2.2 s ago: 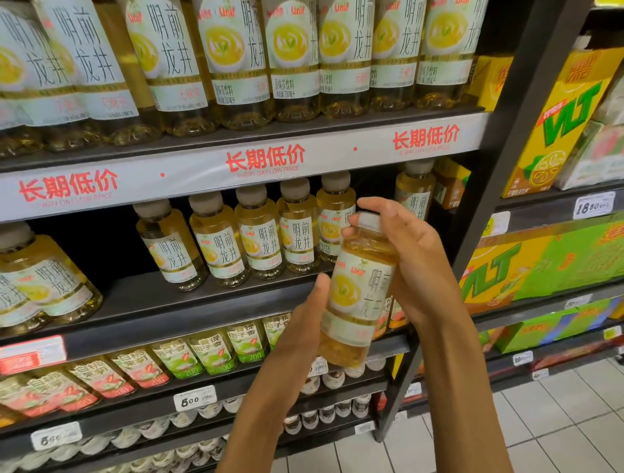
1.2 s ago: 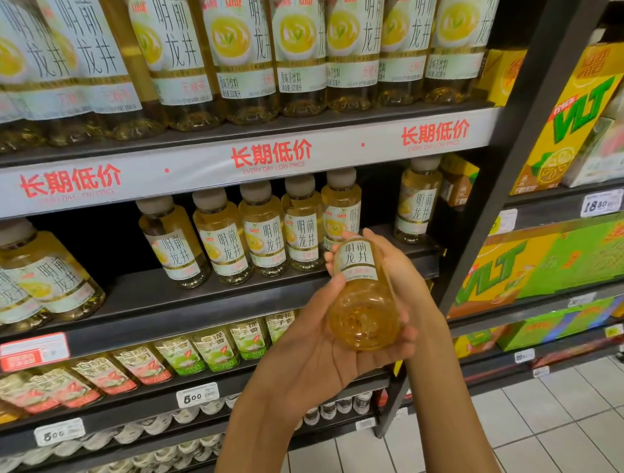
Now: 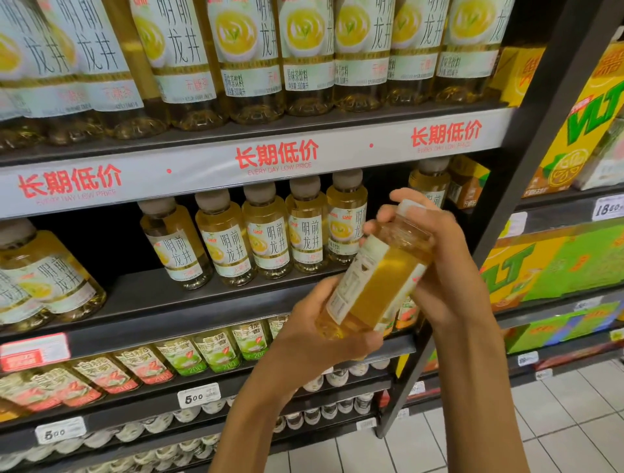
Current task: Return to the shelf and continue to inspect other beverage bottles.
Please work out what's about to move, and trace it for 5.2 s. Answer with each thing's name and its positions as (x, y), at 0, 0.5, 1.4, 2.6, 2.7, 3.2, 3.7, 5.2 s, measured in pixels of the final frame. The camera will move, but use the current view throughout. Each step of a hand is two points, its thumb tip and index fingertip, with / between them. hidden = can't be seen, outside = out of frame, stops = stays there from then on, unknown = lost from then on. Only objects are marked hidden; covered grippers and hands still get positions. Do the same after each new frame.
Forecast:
small green tea bottle with white cap: (376, 275) (372, 274) (370, 278) (356, 279) (361, 281) (370, 276) (359, 284) (361, 294)
left hand: (384, 343)/(373, 283) (374, 320)/(351, 258) (384, 310)/(363, 267) (353, 287)/(407, 296) (360, 295)/(411, 298) (398, 330)/(378, 272) (375, 307)/(344, 251) (325, 275)/(385, 302)
right hand: (390, 214)/(383, 197) (403, 218)/(390, 208) (391, 212)/(374, 188) (349, 193)/(321, 206) (352, 194)/(321, 213) (360, 205)/(350, 172) (349, 307)/(337, 245) (364, 200)/(340, 185)

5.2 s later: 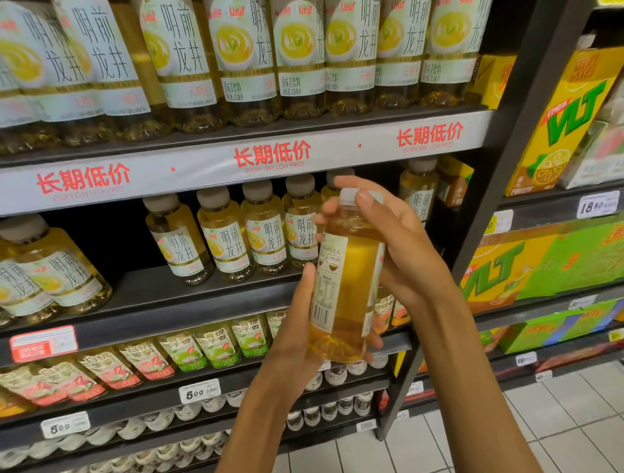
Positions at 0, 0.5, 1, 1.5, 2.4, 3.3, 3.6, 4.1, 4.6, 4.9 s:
small green tea bottle with white cap: (347, 278) (370, 268) (408, 229) (418, 209) (402, 185) stops
small green tea bottle with white cap: (417, 193) (417, 193) (417, 193) (417, 193) (417, 193) (424, 213) (417, 233) (396, 253) (379, 258) (379, 244)
left hand: (317, 265)/(374, 292) (327, 275)/(359, 274) (389, 270)/(361, 240) (393, 255)/(365, 240) (380, 255)/(367, 232) (384, 257)/(387, 240) (428, 280)/(397, 224) (402, 280)/(397, 261) (346, 249)/(378, 260) (352, 259)/(375, 255)
right hand: (351, 193)/(330, 181) (364, 203)/(347, 180) (391, 212)/(397, 177) (392, 201)/(400, 175) (394, 188)/(404, 181) (425, 200)/(428, 183) (413, 194)/(421, 174) (433, 161)/(396, 159) (404, 166)/(376, 164) (406, 163)/(379, 160)

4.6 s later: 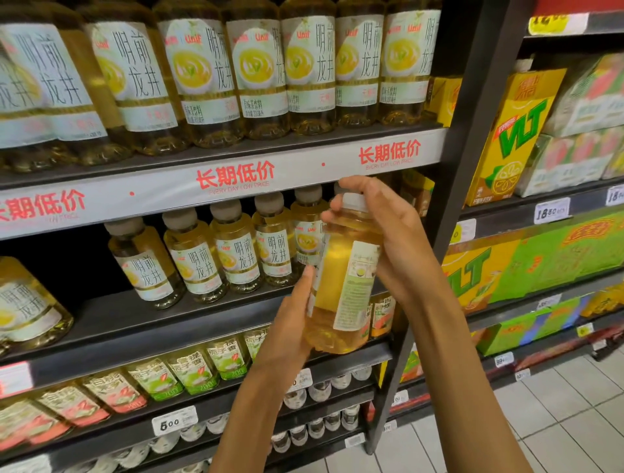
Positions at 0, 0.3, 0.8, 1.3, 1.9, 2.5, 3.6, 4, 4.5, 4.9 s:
small green tea bottle with white cap: (345, 274) (343, 261) (345, 259) (342, 272) (347, 276) (344, 267) (317, 265) (333, 266) (335, 269) (327, 269)
left hand: (314, 266)/(349, 274) (319, 276)/(343, 271) (311, 263)/(340, 262) (312, 265)/(353, 274) (322, 263)/(388, 282) (341, 272)/(385, 282) (338, 305)/(310, 238) (349, 332)/(332, 268) (306, 279)/(340, 272) (310, 277)/(342, 271)
right hand: (364, 183)/(338, 182) (364, 181)/(340, 179) (370, 181)/(349, 167) (358, 181)/(330, 175) (352, 198)/(329, 210) (353, 191)/(331, 201) (326, 294)/(311, 218) (322, 255)/(315, 191) (352, 189)/(335, 171) (341, 190)/(324, 181)

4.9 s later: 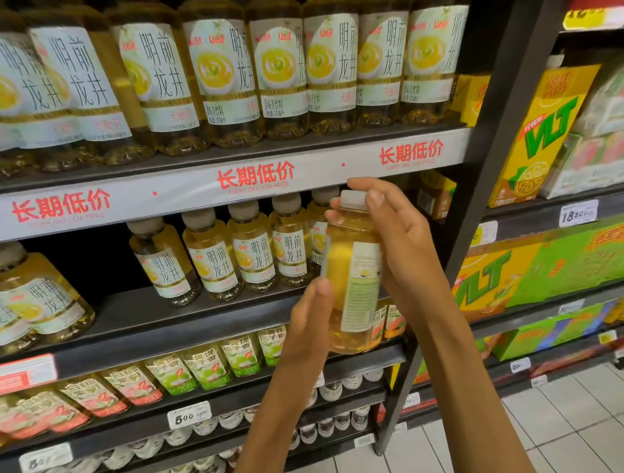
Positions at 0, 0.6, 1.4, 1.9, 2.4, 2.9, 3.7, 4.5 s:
small green tea bottle with white cap: (351, 273) (341, 282) (341, 276) (355, 276) (354, 285) (349, 279) (340, 259) (345, 254)
left hand: (330, 279)/(361, 274) (316, 273)/(355, 280) (311, 266)/(373, 289) (345, 272)/(385, 281) (358, 294)/(394, 294) (361, 301)/(365, 289) (362, 301)/(336, 243) (315, 268)/(340, 261)
right hand: (363, 192)/(345, 183) (353, 192)/(329, 187) (338, 190)/(321, 181) (343, 191)/(317, 195) (343, 213)/(316, 231) (344, 210)/(332, 205) (365, 218)/(331, 190) (375, 184)/(352, 164)

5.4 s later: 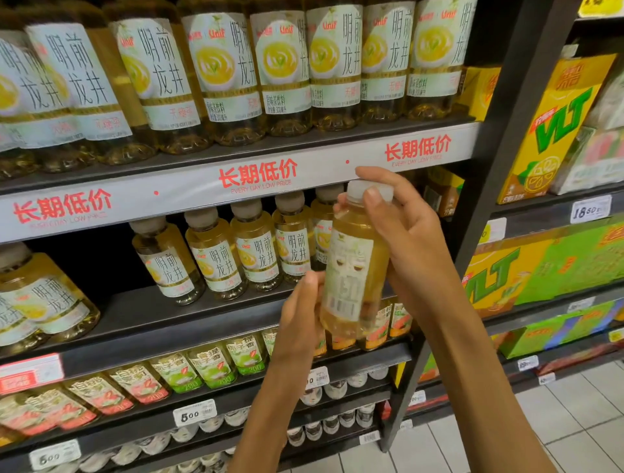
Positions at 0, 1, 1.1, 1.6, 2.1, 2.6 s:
small green tea bottle with white cap: (355, 261) (403, 240) (408, 236) (408, 225) (403, 220) (402, 218)
left hand: (324, 266)/(351, 271) (410, 282)/(385, 260) (412, 277)/(390, 264) (409, 264)/(390, 262) (399, 267)/(378, 257) (396, 270)/(378, 255)
right hand: (365, 188)/(354, 169) (400, 211)/(401, 187) (405, 210)/(411, 182) (408, 193)/(417, 174) (403, 193)/(411, 180) (405, 193)/(409, 190)

